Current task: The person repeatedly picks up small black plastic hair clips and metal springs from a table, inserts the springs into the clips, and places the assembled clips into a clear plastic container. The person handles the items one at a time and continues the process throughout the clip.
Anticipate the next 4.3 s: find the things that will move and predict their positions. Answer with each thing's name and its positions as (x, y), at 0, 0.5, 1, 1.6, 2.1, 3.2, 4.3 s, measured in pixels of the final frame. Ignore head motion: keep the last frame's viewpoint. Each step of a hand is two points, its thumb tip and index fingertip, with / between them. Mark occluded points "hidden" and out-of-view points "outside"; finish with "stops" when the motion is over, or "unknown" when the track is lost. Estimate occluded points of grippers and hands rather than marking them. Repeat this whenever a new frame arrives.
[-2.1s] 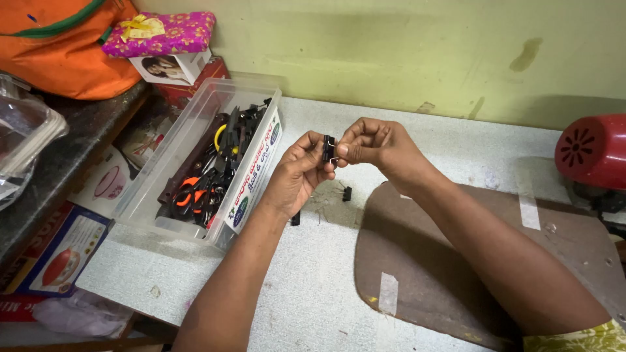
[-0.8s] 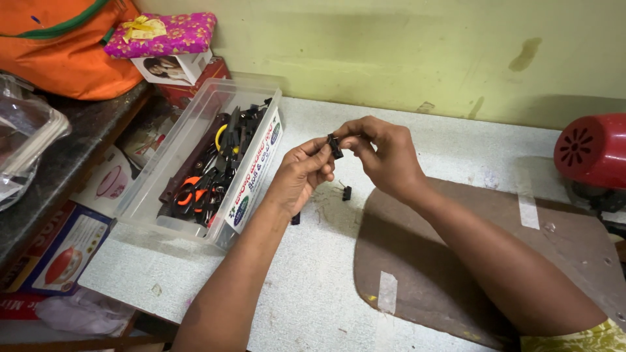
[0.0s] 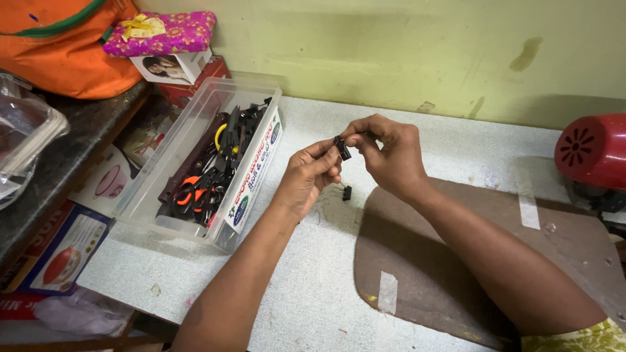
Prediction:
black binder clip: (342, 148) (339, 147) (338, 150) (336, 147) (332, 146) (316, 157) (320, 153)
metal wire clip handle: (350, 143) (347, 142) (345, 145) (343, 144) (339, 142) (333, 152) (327, 149)
left hand: (335, 149)/(344, 146) (331, 147)/(337, 147) (330, 149)/(338, 150) (330, 150)/(338, 145) (324, 146)/(331, 148) (332, 155)/(330, 159) (305, 137)/(325, 141)
right hand: (354, 137)/(350, 132) (348, 139)/(346, 135) (349, 140)/(344, 136) (349, 142)/(345, 138) (353, 145)/(328, 125) (340, 151)/(337, 137) (332, 153)/(337, 147)

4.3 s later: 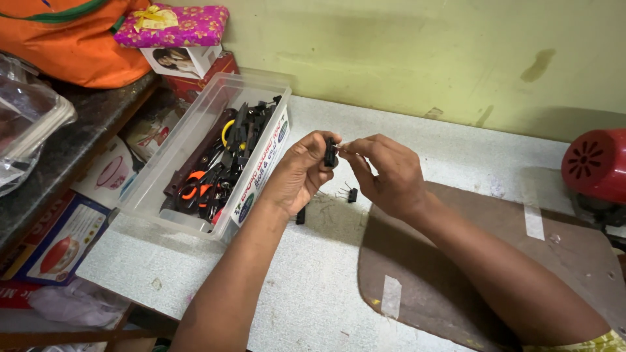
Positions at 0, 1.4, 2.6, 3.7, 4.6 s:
metal wire clip handle: (339, 150) (340, 149) (354, 144) hidden (341, 153)
left hand: (317, 136)/(336, 141) (325, 140)/(333, 142) (330, 143)/(329, 146) (330, 141)/(329, 145) (323, 143)/(331, 142)
right hand: (344, 154)/(349, 148) (343, 155)/(338, 140) (347, 153)/(344, 127) (354, 137)/(340, 128) (350, 156)/(350, 155)

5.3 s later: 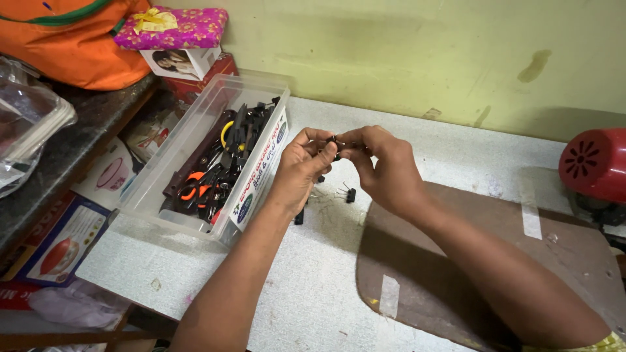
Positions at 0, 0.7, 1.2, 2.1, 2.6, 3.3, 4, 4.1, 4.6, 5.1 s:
black binder clip: (334, 149) (340, 155) (342, 155) (322, 160) (337, 171) (341, 172) (325, 144) (329, 148) stops
metal wire clip handle: (341, 148) (349, 150) (350, 149) (390, 111) (396, 111) (396, 116) (350, 144) (346, 145) (340, 150) (341, 150)
left hand: (334, 146)/(330, 139) (333, 150)/(330, 146) (338, 151)/(335, 146) (307, 153)/(319, 143) (327, 162)/(330, 156) (330, 165)/(334, 161) (316, 141)/(322, 133) (321, 144)/(327, 136) (322, 147)/(329, 137) (326, 145)/(330, 137)
right hand: (346, 151)/(343, 138) (355, 148)/(349, 140) (358, 145)/(354, 142) (376, 127)/(385, 126) (358, 138)/(397, 131) (367, 134)/(399, 133) (353, 149)/(355, 135) (352, 148)/(355, 137) (349, 152)/(348, 146) (345, 156)/(342, 140)

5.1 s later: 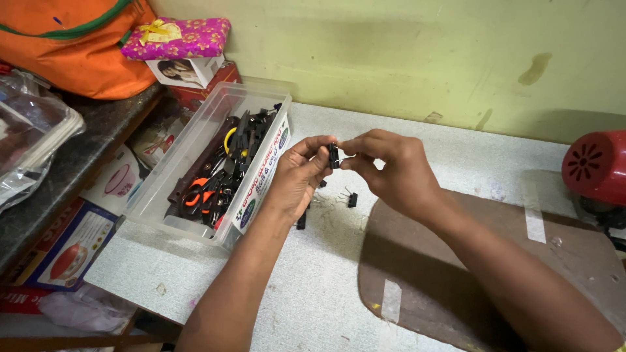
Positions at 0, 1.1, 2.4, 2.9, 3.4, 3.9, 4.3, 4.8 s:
black binder clip: hidden hidden hidden hidden hidden (301, 205) (306, 200) (313, 193)
left hand: (327, 151)/(331, 143) (330, 151)/(332, 146) (348, 167)/(349, 156) (337, 164)/(332, 155) (329, 159)/(328, 138) (246, 156)/(241, 144) (298, 200)/(301, 196) (317, 202)/(312, 192)
right hand: (346, 161)/(343, 146) (349, 160)/(345, 152) (354, 155)/(355, 150) (347, 161)/(342, 145) (348, 157)/(342, 148) (328, 194)/(318, 186) (348, 177)/(338, 174) (328, 204)/(326, 193)

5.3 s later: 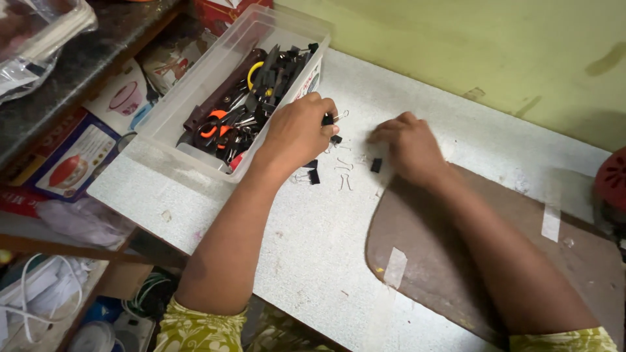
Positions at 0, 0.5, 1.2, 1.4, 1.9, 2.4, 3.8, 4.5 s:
black binder clip: (328, 119) (328, 121) (330, 119) (351, 156) (357, 162) (358, 163) (358, 165) (363, 120)
metal wire clip handle: (344, 164) (344, 164) (344, 164) (344, 164) (344, 164) (380, 141) hidden (389, 108)
left hand: (335, 129)/(332, 118) (335, 130)/(331, 120) (338, 130)/(333, 123) (350, 171)/(354, 160) (356, 180)/(365, 169) (358, 179)/(360, 172) (358, 178)/(359, 171) (368, 135)/(372, 116)
right hand: (394, 144)/(370, 138) (379, 167)/(359, 164) (382, 128)/(378, 122) (395, 138)/(382, 130) (394, 138)/(379, 130) (395, 138)/(378, 130) (371, 138)/(367, 133) (397, 115)/(394, 109)

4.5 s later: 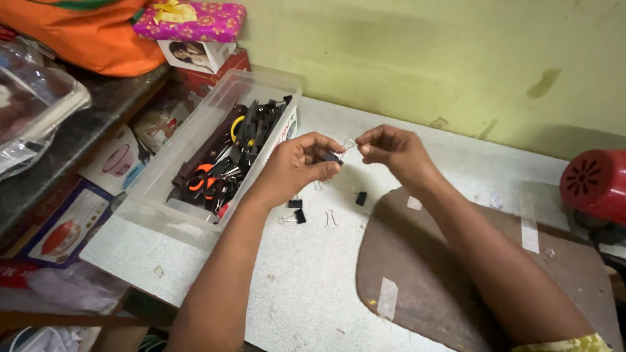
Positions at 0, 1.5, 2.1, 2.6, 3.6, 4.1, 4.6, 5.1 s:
black binder clip: (332, 157) (336, 138) (330, 147) (339, 158) (340, 151) (335, 146) (336, 149) (337, 155)
metal wire clip handle: (350, 146) (346, 150) (347, 158) (347, 158) (346, 152) (342, 147) (342, 150) (343, 156)
left hand: (337, 171)/(339, 153) (338, 161)/(342, 130) (324, 143)/(334, 138) (336, 152)/(346, 149) (333, 147)/(338, 145) (326, 142)/(333, 142) (328, 146)/(336, 143) (336, 155)/(338, 151)
right hand: (363, 149)/(360, 144) (355, 153)/(351, 149) (353, 156)/(351, 146) (351, 160)/(355, 147) (352, 151)/(352, 146) (349, 151)/(345, 139) (347, 156)/(341, 138) (348, 160)/(347, 149)

